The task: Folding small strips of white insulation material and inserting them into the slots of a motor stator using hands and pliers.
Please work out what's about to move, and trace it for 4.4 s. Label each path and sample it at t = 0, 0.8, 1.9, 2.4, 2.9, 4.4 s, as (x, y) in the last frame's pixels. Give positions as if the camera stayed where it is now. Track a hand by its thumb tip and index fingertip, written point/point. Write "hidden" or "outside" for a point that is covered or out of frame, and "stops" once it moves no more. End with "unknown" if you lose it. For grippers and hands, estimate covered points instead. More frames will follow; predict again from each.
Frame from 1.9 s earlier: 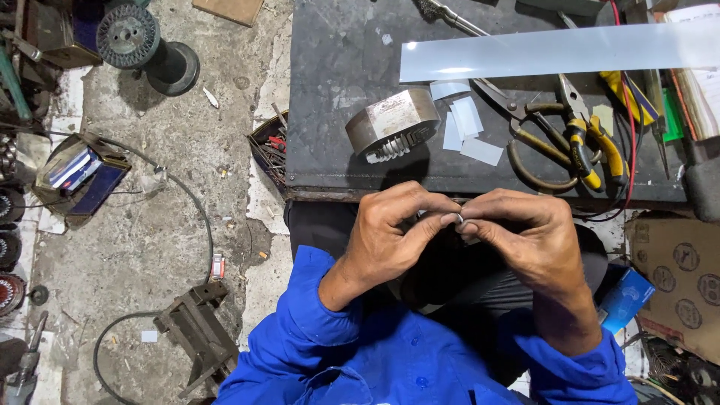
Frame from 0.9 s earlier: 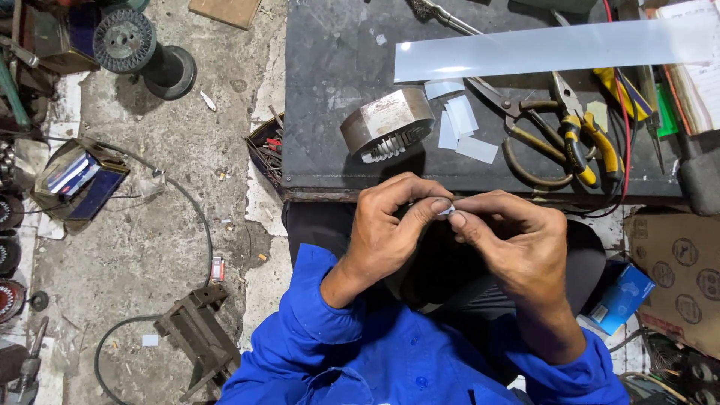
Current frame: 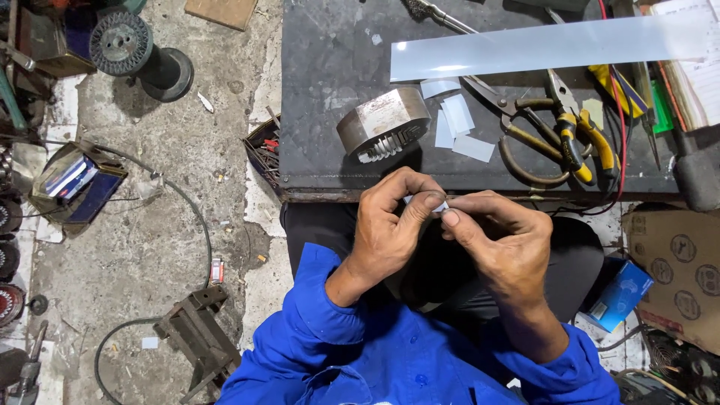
small white insulation piece: (440, 207) (442, 206) (409, 194) (389, 181) (405, 188) (413, 188)
yellow-handled pliers: (571, 123) (571, 123) (567, 114) (600, 162) (491, 209) (469, 219)
left hand: (438, 190)/(441, 195) (449, 202)/(448, 207) (427, 197)/(431, 196) (407, 181)/(414, 180) (425, 191)/(434, 200) (433, 194)/(434, 191)
right hand: (446, 213)/(448, 206) (447, 213)/(455, 221) (562, 135)/(592, 107) (580, 164)/(603, 141) (526, 219)/(495, 177) (483, 227)/(468, 200)

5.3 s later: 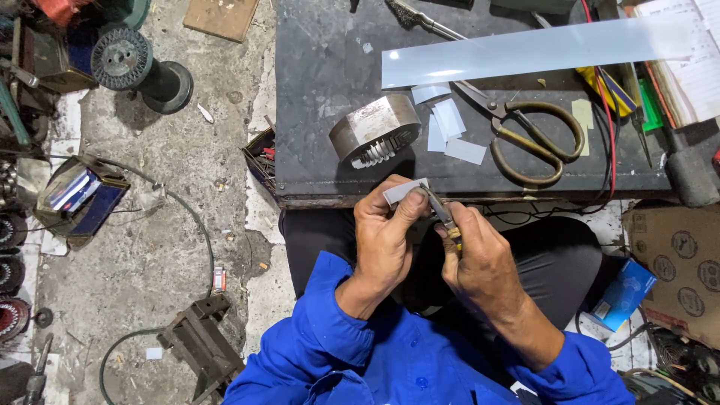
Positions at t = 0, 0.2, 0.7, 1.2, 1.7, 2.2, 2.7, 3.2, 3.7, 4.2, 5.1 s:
small white insulation piece: (403, 191) (398, 193) (403, 191) (427, 206) (452, 222) (437, 208) (410, 194) (409, 199) (414, 194) (419, 196) (414, 179)
yellow-handled pliers: (448, 222) (442, 221) (444, 221) (460, 253) (507, 221) (502, 213) (482, 211) (475, 218) (473, 220) (463, 225) (451, 221)
left hand: (425, 187)/(426, 202) (421, 189)/(423, 205) (426, 189)/(426, 207) (459, 241)/(442, 245) (444, 218)/(453, 215) (456, 223)/(457, 205) (432, 201)/(434, 198) (431, 203)/(429, 200) (431, 205)/(433, 200) (431, 207)/(429, 204) (423, 186)/(424, 197)
right hand: (437, 226)/(443, 206) (431, 224)/(436, 204) (429, 223)/(432, 202) (457, 239)/(448, 224) (462, 228)/(473, 205) (472, 216)/(472, 192) (508, 226)/(486, 181) (501, 229)/(485, 203) (494, 231)/(480, 207) (478, 238)/(469, 215) (459, 230)/(455, 206)

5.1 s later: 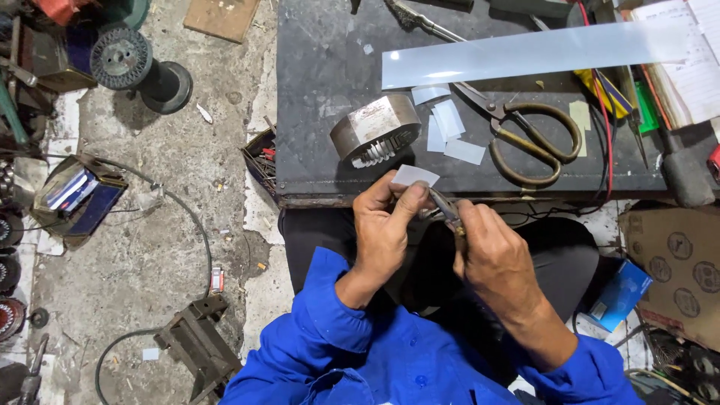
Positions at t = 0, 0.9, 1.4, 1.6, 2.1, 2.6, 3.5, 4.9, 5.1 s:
small white insulation piece: (415, 177) (397, 180) (440, 201) (436, 202) (447, 219) (429, 203) (425, 220) (432, 229) (439, 226)
yellow-handled pliers: (452, 218) (513, 190) (557, 123) stops
left hand: (424, 184)/(426, 194) (408, 188)/(417, 198) (436, 209)/(431, 228) (434, 208)/(436, 226) (448, 223)/(444, 222) (437, 209)/(434, 199) (430, 225)/(413, 201) (439, 236)/(424, 226) (433, 231)/(418, 223)
right hand: (460, 228)/(455, 204) (490, 200)/(497, 182) (489, 194)/(462, 188) (474, 211)/(448, 212) (472, 215)/(462, 215) (435, 210)/(429, 196) (424, 223)/(419, 209) (438, 236)/(431, 232) (431, 238)/(431, 205)

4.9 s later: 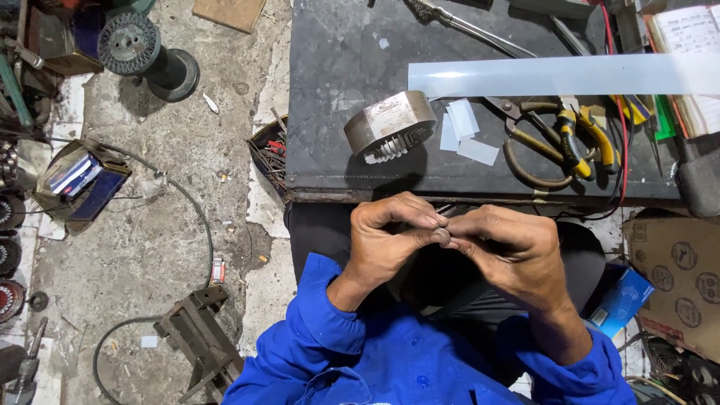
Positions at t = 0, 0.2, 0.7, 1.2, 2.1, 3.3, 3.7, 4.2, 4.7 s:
small white insulation piece: (443, 228) (451, 226) (451, 219) (436, 182) (414, 141) (419, 139) (419, 139) (421, 153) hidden
metal motor stator: (390, 126) (390, 126) (390, 126) (390, 126) (395, 108) (404, 109) (403, 108) (408, 108) (410, 108)
left hand: (450, 236)/(435, 225) (444, 231)/(430, 222) (440, 219)/(430, 217) (403, 201)/(386, 177) (391, 102)/(383, 81) (410, 106)/(395, 80) (406, 106)/(393, 79) (416, 108)/(400, 82) (418, 114)/(403, 86)
right hand: (449, 236)/(442, 232) (441, 237)/(443, 205) (436, 230)/(447, 196) (443, 186)/(444, 178) (420, 147)/(420, 141) (426, 143)/(425, 142) (421, 140)/(425, 141) (405, 163)/(422, 142) (409, 153)/(418, 155)

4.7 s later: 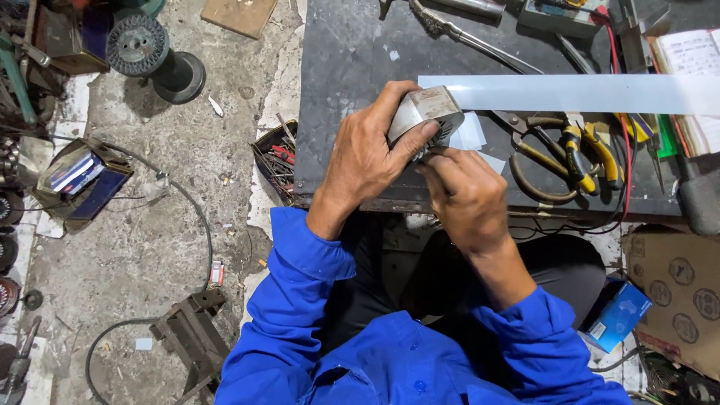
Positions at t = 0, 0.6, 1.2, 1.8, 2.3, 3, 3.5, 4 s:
small white insulation piece: (469, 129) (469, 129) (469, 129) (469, 129) (461, 130) (485, 138) (436, 203) (444, 226)
metal motor stator: (424, 119) (419, 124) (413, 131) (401, 135) stops
left hand: (433, 125)/(417, 97) (426, 131)/(418, 101) (420, 143)/(418, 101) (394, 155)/(391, 94) (409, 167)/(373, 79) (411, 188)/(407, 177) (425, 201)/(434, 186) (452, 217)/(456, 209)
right hand: (419, 163)/(428, 165) (434, 149)/(466, 127) (440, 155)/(460, 109) (456, 144)/(483, 121) (460, 138)/(473, 102) (492, 144)/(496, 130) (462, 198)/(444, 200) (460, 221)/(460, 216)

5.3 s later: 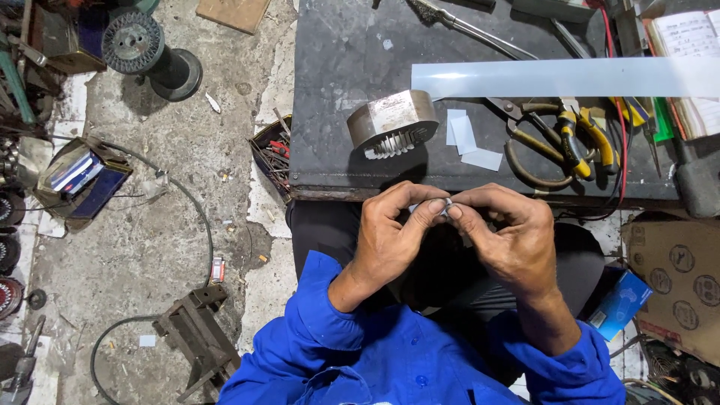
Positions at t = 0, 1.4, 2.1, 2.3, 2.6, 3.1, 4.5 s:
small white insulation piece: (436, 207) (450, 204) (456, 212) (458, 218) (463, 229) (454, 226) (449, 222)
left hand: (439, 199)/(445, 194) (453, 203)/(453, 196) (459, 216)/(457, 202) (457, 218)/(455, 208) (466, 228)/(466, 223) (452, 220)/(451, 222) (472, 251)/(469, 191)
right hand: (451, 205)/(449, 205) (460, 205)/(452, 207) (465, 210)/(466, 212) (462, 214)/(463, 216) (466, 225)/(470, 230) (458, 229)/(458, 229) (460, 227)/(461, 227)

